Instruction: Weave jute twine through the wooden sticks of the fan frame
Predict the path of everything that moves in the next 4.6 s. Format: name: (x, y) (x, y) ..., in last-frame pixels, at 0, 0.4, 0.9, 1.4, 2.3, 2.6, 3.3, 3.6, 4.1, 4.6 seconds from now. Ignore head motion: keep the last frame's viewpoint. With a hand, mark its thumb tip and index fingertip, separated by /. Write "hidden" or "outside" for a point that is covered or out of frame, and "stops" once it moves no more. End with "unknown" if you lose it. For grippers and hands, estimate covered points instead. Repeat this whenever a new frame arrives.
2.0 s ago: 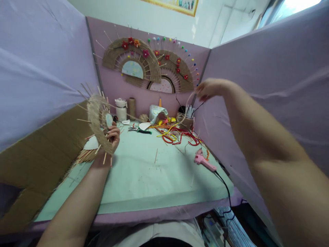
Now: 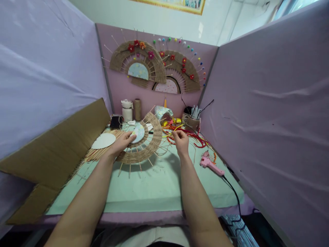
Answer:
woven fan frame with wooden sticks: (143, 141) (145, 143) (144, 145) (143, 146) (144, 154) (150, 150) (143, 133) (139, 123) (124, 119) (124, 119)
strand of jute twine: (167, 145) (168, 146) (169, 146) (169, 146) (172, 147) (175, 142) (167, 148) stops
left hand: (138, 137)/(139, 134) (140, 139)/(143, 136) (139, 141)/(142, 136) (138, 142)/(140, 140) (139, 146)/(143, 143) (143, 144)/(147, 136) (146, 140)/(148, 138) (140, 133)/(140, 133) (125, 126)/(125, 126) (122, 126)/(124, 126)
right hand: (173, 131)/(173, 134) (170, 132)/(170, 135) (170, 132)/(170, 136) (172, 131)/(173, 135) (174, 134)/(176, 139) (170, 133)/(170, 137) (171, 132)/(170, 134) (167, 134)/(167, 137) (165, 135)/(163, 133) (166, 135)/(163, 132)

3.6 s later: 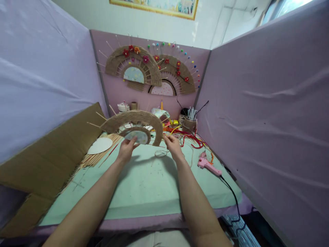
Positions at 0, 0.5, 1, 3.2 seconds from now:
woven fan frame with wooden sticks: (135, 127) (120, 123) (119, 123) (148, 128)
strand of jute twine: (162, 152) (160, 151) (161, 151) (182, 156)
left hand: (136, 136)/(137, 136) (121, 130)/(121, 130) (118, 130)/(120, 130) (137, 152)/(133, 145)
right hand: (164, 136)/(163, 139) (161, 138)/(160, 135) (163, 137)/(159, 135) (156, 138)/(155, 140)

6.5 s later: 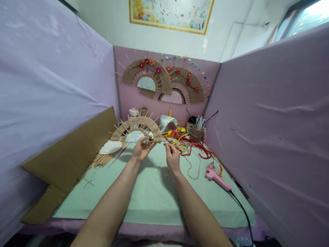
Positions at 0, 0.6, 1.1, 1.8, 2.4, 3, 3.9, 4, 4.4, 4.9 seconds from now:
woven fan frame with wooden sticks: (136, 129) (134, 128) (136, 129) (140, 128) (139, 128) (143, 129) (147, 130) (148, 131) (148, 133) (149, 134)
left hand: (146, 137)/(148, 134) (146, 138)/(147, 135) (146, 140)/(148, 137) (153, 142)/(156, 136) (154, 142)/(158, 139) (153, 144)/(158, 138) (152, 149)/(157, 141) (152, 149)/(157, 142) (150, 150)/(156, 144) (146, 149)/(152, 143)
right hand: (167, 145)/(164, 145) (161, 149)/(158, 149) (162, 148)/(162, 152) (163, 147)/(162, 150) (164, 147)/(164, 150) (166, 146)/(165, 148) (163, 148)/(163, 151) (164, 148)/(164, 151) (167, 146)/(166, 148) (165, 148)/(164, 150)

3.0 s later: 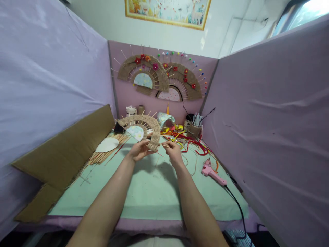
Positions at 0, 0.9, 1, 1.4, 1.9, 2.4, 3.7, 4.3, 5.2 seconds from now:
woven fan frame with wooden sticks: (139, 127) (143, 128) (144, 128) (144, 130) (145, 131) (143, 129) (144, 134) stops
left hand: (149, 141)/(154, 136) (149, 146)/(154, 139) (149, 147)/(154, 140) (146, 147)/(152, 141) (143, 146)/(148, 140) (142, 144)/(147, 136) (140, 152)/(146, 145) (139, 153)/(145, 147) (136, 154)/(143, 147)
right hand: (162, 143)/(162, 145) (159, 146)/(160, 148) (160, 145)/(160, 148) (163, 143)/(163, 146) (161, 145)/(160, 148) (162, 144)/(160, 146) (170, 139)/(171, 141) (170, 139)/(171, 138) (166, 143)/(166, 141)

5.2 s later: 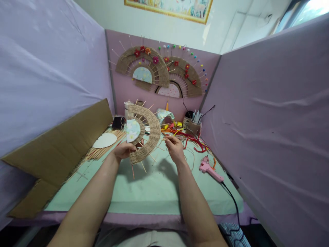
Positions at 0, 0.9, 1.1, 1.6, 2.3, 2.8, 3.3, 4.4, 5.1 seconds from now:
woven fan frame with wooden sticks: (143, 130) (148, 132) (147, 132) (147, 134) (147, 135) (148, 136) (151, 140) (149, 141) (149, 146)
strand of jute twine: (189, 154) (190, 153) (190, 153) (190, 153) (191, 153) (191, 153) (191, 155) (190, 156) (171, 142)
left hand: (135, 150)/(142, 143) (139, 144)/(145, 134) (137, 136)/(143, 134) (139, 138)/(143, 135) (140, 138)/(143, 134) (139, 139)/(144, 137) (139, 143)/(145, 140) (139, 143)/(144, 139) (142, 145)/(145, 142)
right hand: (165, 139)/(165, 138) (165, 138)/(165, 139) (164, 139)/(164, 140) (169, 137)/(171, 136) (175, 134)/(178, 134) (174, 134)/(176, 135) (169, 136)/(170, 136) (174, 134)/(175, 136) (172, 137)/(175, 137)

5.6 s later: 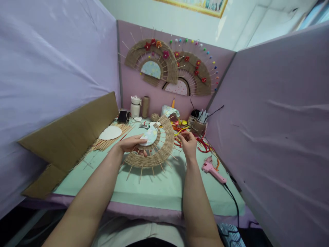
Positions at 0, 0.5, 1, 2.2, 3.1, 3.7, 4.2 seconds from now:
woven fan frame with wooden sticks: (155, 143) (156, 141) (159, 143) (154, 128) (142, 118) (141, 117) (139, 117)
strand of jute twine: (177, 140) (179, 140) (183, 138) (179, 142) (177, 134) (172, 133) (170, 133)
left hand: (148, 141)/(152, 139) (147, 139)/(152, 138) (149, 138)/(153, 142) (155, 135)/(155, 132) (140, 123)/(139, 122) (139, 123)/(138, 123) (136, 122)/(135, 122)
right hand: (179, 135)/(182, 135) (178, 135)/(179, 137) (185, 131)/(183, 132) (181, 131)/(179, 132) (186, 132)/(182, 132) (177, 133)/(174, 136) (175, 134)/(170, 135)

